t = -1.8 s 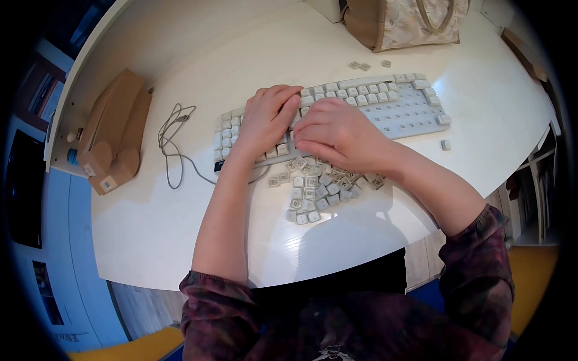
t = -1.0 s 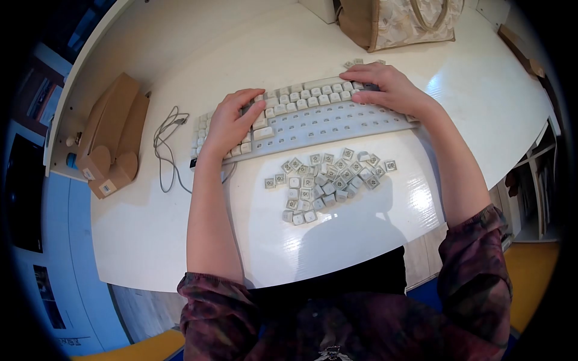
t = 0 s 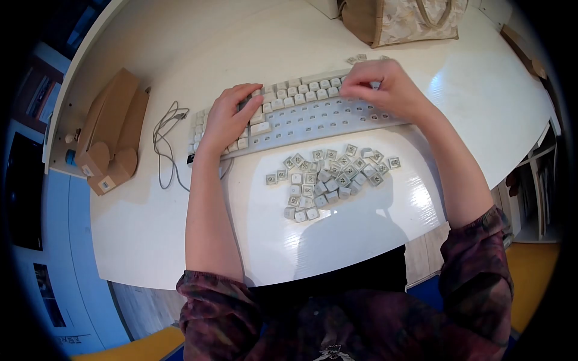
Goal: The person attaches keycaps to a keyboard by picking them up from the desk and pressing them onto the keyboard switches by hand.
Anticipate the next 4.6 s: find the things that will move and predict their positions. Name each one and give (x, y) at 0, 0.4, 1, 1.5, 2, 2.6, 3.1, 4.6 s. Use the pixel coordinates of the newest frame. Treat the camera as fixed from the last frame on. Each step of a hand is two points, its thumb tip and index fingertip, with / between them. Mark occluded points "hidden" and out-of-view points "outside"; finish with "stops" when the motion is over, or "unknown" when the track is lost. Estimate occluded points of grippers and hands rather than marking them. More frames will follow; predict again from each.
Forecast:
white keycap: (343, 89) (336, 144) (336, 144) (336, 144) hidden hidden hidden hidden
white keycap: (339, 80) (339, 80) (339, 80) (332, 82) (318, 137) (320, 143) (320, 143) hidden
left hand: (260, 96)/(258, 88) (259, 97)/(258, 88) (258, 97)/(257, 88) (259, 97)/(258, 88) (260, 97)/(258, 89) (260, 98)/(258, 90) (258, 98)/(258, 90) (290, 114)/(275, 87)
right hand: (346, 97)/(346, 94) (342, 84)/(338, 77) (337, 93)/(333, 73) (338, 84)/(335, 76) (323, 139)/(324, 133) (326, 98)/(323, 76) (325, 95)/(319, 80) (322, 103)/(320, 79)

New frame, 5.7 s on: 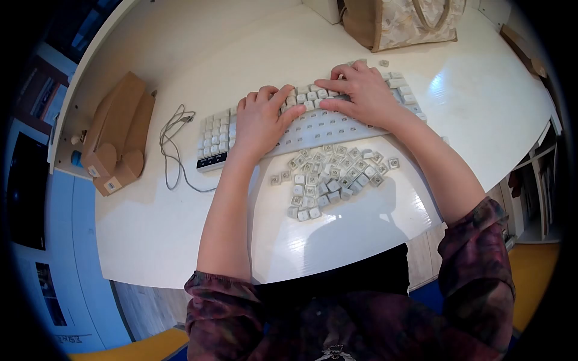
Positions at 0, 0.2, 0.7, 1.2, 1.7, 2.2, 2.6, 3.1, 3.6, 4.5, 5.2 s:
white keycap: hidden hidden (322, 94) (322, 94) (317, 117) hidden hidden hidden hidden hidden hidden
white keycap: hidden hidden hidden hidden hidden hidden (315, 99) (314, 99) (317, 120) hidden hidden
left hand: (302, 109)/(288, 90) (303, 109)/(288, 89) (299, 110)/(287, 88) (299, 111)/(287, 89) (299, 109)/(286, 86) (304, 114)/(288, 87) (312, 113)/(294, 90) (313, 111)/(295, 89) (306, 112)/(298, 87) (295, 85)/(298, 77) (259, 67)/(285, 71)
right hand: (324, 103)/(321, 84) (322, 104)/(320, 85) (329, 103)/(323, 87) (324, 95)/(321, 88) (318, 121)/(322, 119) (323, 108)/(321, 92) (320, 110)/(315, 91) (319, 103)/(316, 92) (319, 125)/(317, 124) (318, 117)/(313, 90) (318, 102)/(318, 96)

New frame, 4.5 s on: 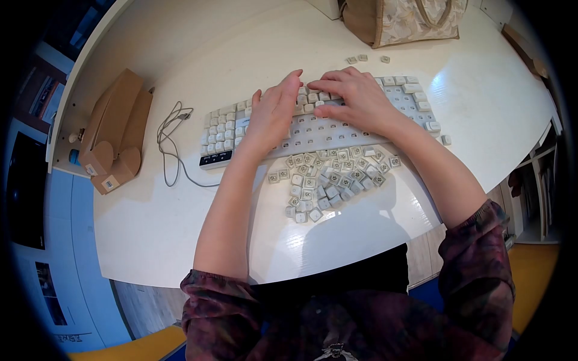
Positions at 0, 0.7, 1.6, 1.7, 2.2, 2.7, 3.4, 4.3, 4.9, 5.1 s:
white keycap: (313, 97) (314, 98) (310, 142) hidden hidden hidden hidden hidden hidden hidden
white keycap: hidden hidden hidden hidden hidden hidden hidden (311, 104) (323, 78) (314, 77)
left hand: (294, 80)/(298, 73) (257, 62)/(285, 66) (198, 83)/(211, 84) (206, 85)/(219, 87) (206, 84)/(226, 85) (204, 86)/(226, 86) (205, 86)/(226, 85) (208, 85)/(227, 86) (214, 85)/(227, 87) (214, 85)/(228, 87)
right hand: (318, 114)/(312, 86) (318, 99)/(318, 92) (315, 143)/(312, 137) (315, 132)/(312, 123) (317, 115)/(313, 93) (316, 114)/(310, 95) (314, 120)/(312, 89) (318, 111)/(316, 101) (334, 75)/(340, 73) (330, 69)/(331, 63)

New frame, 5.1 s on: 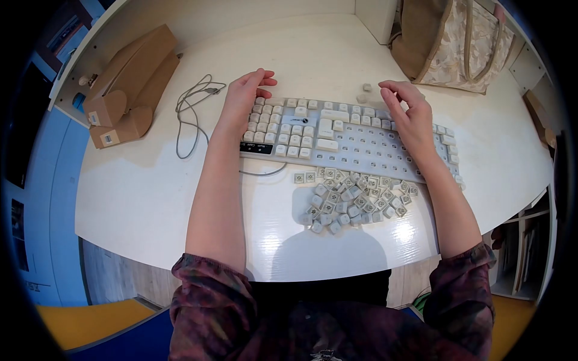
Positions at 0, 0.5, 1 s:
right hand: (382, 93)/(383, 87) (338, 131)/(345, 103) (337, 124)/(340, 107)

